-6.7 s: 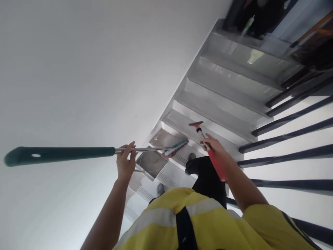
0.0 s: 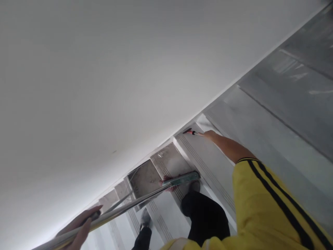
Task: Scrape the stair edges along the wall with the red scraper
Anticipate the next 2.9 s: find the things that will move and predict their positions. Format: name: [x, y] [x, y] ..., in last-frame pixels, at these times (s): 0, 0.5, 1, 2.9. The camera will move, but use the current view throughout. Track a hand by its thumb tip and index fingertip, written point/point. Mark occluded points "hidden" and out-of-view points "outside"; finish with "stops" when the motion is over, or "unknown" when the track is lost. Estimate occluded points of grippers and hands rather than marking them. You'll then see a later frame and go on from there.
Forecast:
red-handled scraper: [200, 134] [200, 132] [201, 137] [186, 145]
green broom with metal pole: [112, 214] [113, 212] [114, 210] [89, 227]
long-handled metal dustpan: [144, 181] [146, 179] [149, 176] [134, 192]
right hand: [207, 137]/[201, 134] [206, 136]/[199, 131] [205, 141]/[197, 134] [191, 151]/[188, 143]

